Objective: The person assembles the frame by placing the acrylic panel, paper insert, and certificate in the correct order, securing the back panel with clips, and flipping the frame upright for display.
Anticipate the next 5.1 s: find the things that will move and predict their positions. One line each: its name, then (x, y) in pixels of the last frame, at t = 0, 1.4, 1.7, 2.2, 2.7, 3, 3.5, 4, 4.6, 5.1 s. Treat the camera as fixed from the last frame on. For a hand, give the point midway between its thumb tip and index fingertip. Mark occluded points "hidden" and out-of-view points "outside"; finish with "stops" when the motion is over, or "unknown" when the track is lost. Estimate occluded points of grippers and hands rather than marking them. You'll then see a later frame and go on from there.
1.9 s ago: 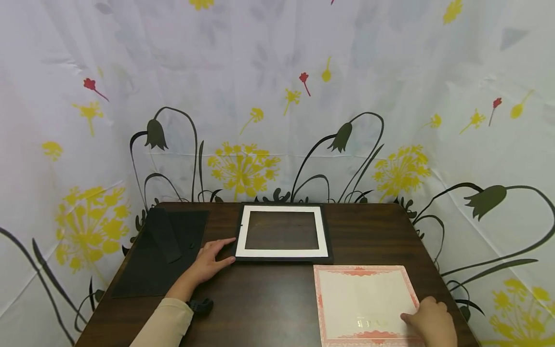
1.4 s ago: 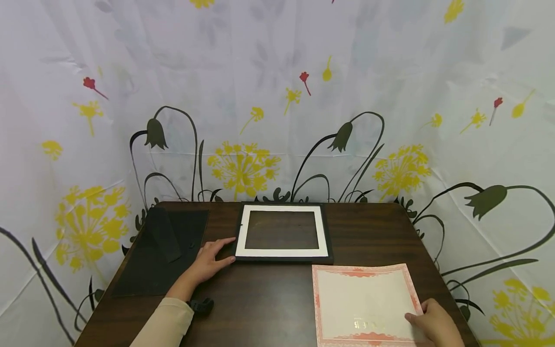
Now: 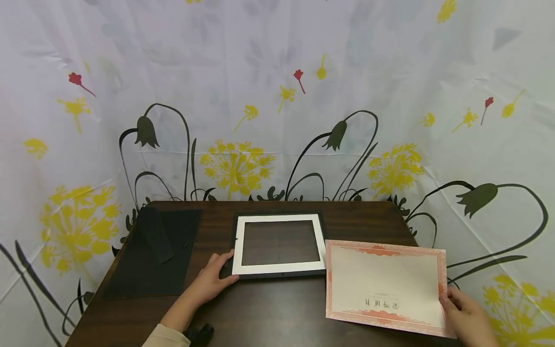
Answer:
black picture frame with white mat: (279, 245) (292, 272) stops
red-bordered certificate: (386, 287) (374, 231) (371, 234) (362, 233) (347, 239) (330, 250) (315, 266) (301, 265) (296, 269) (294, 272)
left hand: (228, 262) (232, 286) stops
right hand: (423, 291) (400, 254) (396, 253) (390, 250) (378, 249) (370, 250) (350, 254) (333, 253) (326, 249) (324, 257)

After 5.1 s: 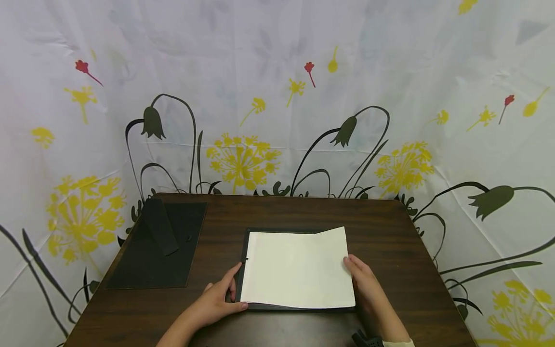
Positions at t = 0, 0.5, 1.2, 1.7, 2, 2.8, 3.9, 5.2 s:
black picture frame with white mat: (296, 267) (296, 267) (296, 267) (293, 264) (287, 255) (280, 244) stops
red-bordered certificate: (298, 269) (296, 265) (295, 267) (292, 263) (287, 254) (280, 243) stops
left hand: (236, 280) (236, 280) (236, 280) (236, 276) (232, 270) (223, 261) (121, 285) unknown
right hand: (329, 255) (322, 265) (329, 260) (325, 257) (320, 245) stops

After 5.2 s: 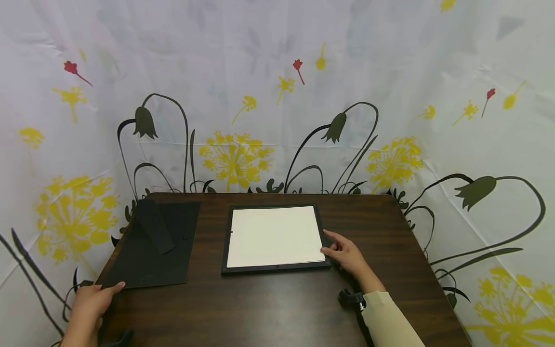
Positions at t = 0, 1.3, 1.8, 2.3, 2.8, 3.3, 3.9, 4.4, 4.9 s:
black back panel with stand: hidden (167, 255) (172, 262) (172, 260) (173, 259) (173, 254) (173, 249) (185, 244) (209, 242)

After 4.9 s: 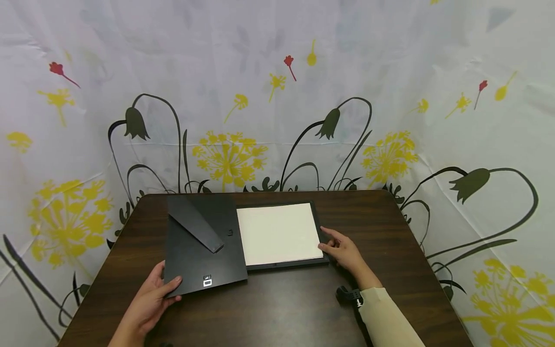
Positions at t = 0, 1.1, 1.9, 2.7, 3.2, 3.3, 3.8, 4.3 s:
black back panel with stand: (204, 242) (247, 234) (274, 232) (289, 233) (288, 233) (289, 233) (290, 232) (303, 229)
left hand: (171, 265) (209, 248) (236, 247) (251, 249) (221, 247) (220, 250) stops
right hand: (308, 235) (309, 236) (311, 237) (311, 238) (310, 239) (311, 240) (315, 250) (328, 242)

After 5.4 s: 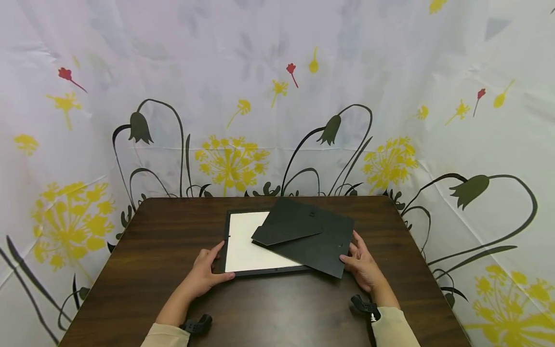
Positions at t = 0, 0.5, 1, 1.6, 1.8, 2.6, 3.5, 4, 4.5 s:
black back panel with stand: (308, 236) (311, 237) (312, 231) (300, 234) (296, 234) (285, 235) (279, 235) stops
right hand: (336, 240) (341, 237) (343, 237) (334, 240) (329, 241) (317, 246) (312, 249) stops

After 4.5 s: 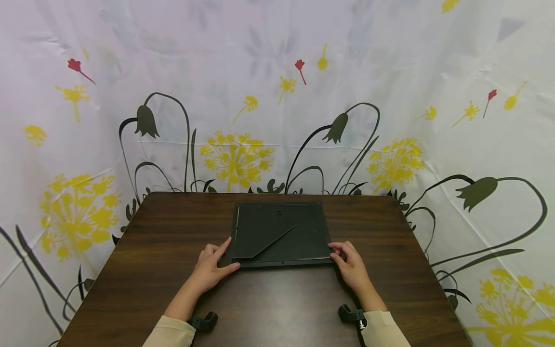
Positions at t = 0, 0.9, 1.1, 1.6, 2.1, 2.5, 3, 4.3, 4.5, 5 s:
black back panel with stand: (282, 232) (281, 233) (281, 233) (280, 233) (279, 228) (282, 230) (284, 234) (284, 243) (282, 243) (282, 252)
left hand: (226, 249) (226, 249) (223, 249) (222, 251) (217, 248) (218, 250) (217, 251) (230, 292) (237, 299) (245, 307)

